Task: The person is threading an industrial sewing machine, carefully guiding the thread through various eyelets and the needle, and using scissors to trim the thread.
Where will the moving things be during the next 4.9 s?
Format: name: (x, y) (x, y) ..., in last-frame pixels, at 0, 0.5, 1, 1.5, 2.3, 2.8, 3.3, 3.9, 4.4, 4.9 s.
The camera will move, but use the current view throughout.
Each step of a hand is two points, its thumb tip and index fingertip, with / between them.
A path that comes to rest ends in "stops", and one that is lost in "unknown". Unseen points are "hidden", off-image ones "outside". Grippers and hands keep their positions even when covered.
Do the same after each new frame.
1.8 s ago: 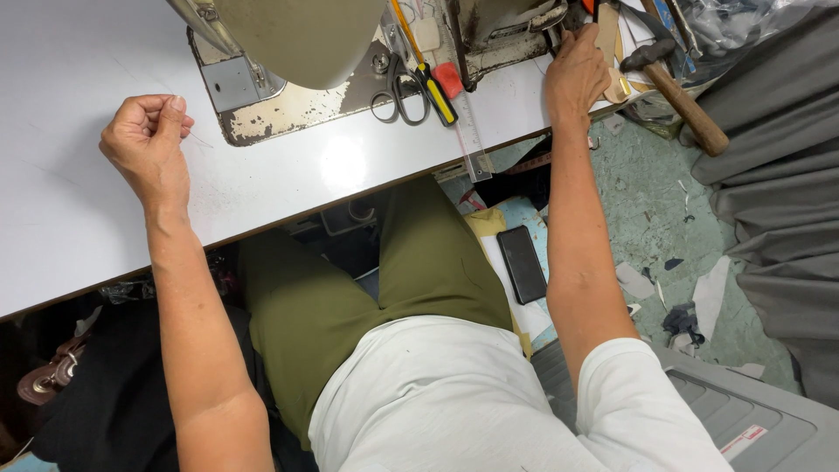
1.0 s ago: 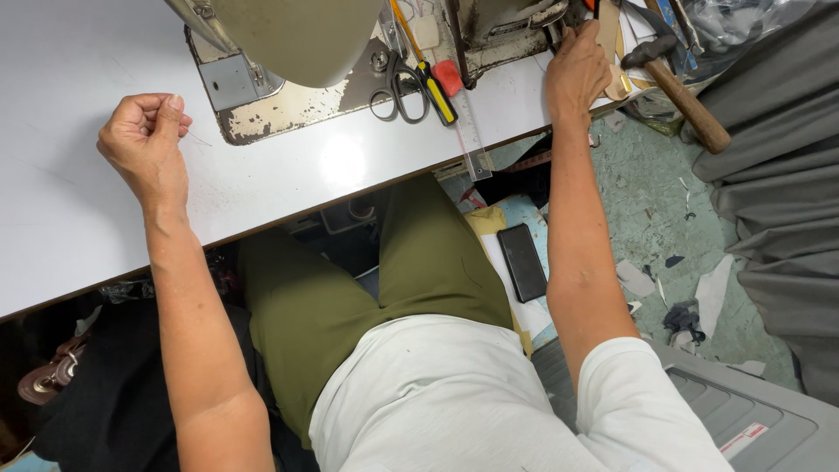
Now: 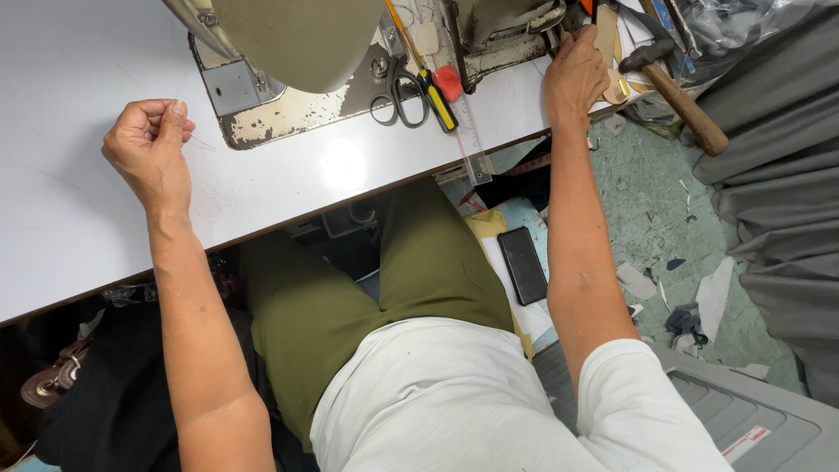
thin metal rod: hidden hidden hidden hidden hidden (516, 106) (485, 61) (469, 85) stops
right hand: (574, 33)/(576, 42) (574, 34)/(573, 44) (575, 35)/(574, 42) (574, 35)/(575, 43) (574, 42)/(575, 57) (557, 136)/(559, 145) (524, 107)/(523, 113) outside outside outside

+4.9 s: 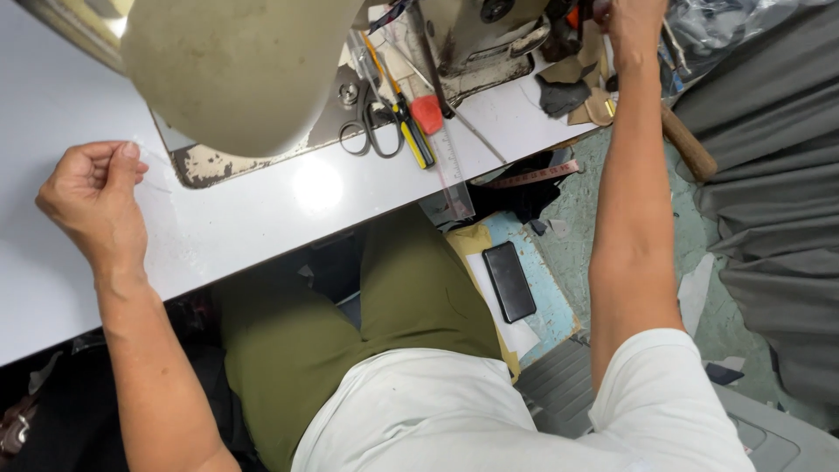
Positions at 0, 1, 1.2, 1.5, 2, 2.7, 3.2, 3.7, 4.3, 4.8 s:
thin metal rod: (451, 108) (600, 112) (556, 89) hidden hidden hidden hidden hidden hidden hidden
right hand: outside/(647, 5) (618, 171)/(605, 171) (581, 127)/(576, 129) (557, 67)/(556, 69) (557, 60)/(561, 62) (568, 85)/(549, 72) (562, 77)/(559, 54) (559, 80)/(561, 55) (552, 58)/(562, 52) (553, 59)/(561, 53)

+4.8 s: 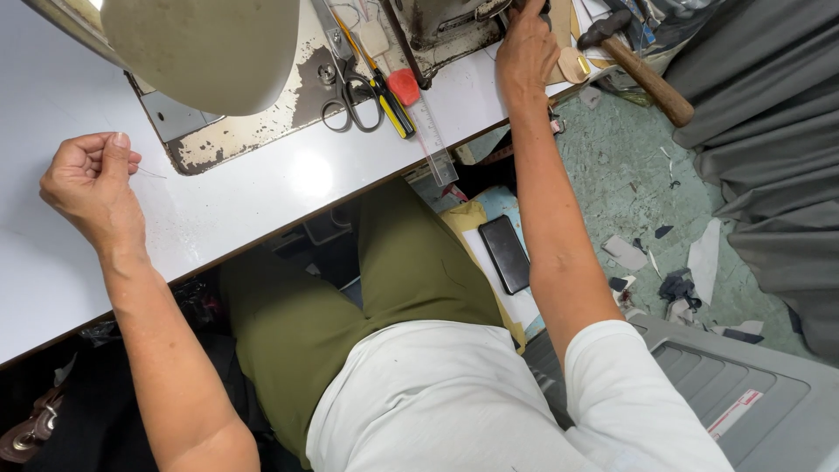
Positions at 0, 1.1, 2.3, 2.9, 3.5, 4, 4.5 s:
thin metal rod: hidden hidden hidden (503, 74) (409, 53) stops
fine sewing thread: (134, 152) (119, 129) stops
right hand: (520, 13)/(527, 6) (521, 14)/(527, 6) (523, 14)/(526, 7) (540, 124)/(541, 127) outside/(557, 3) (468, 66)/(467, 74) (336, 125)/(341, 112)

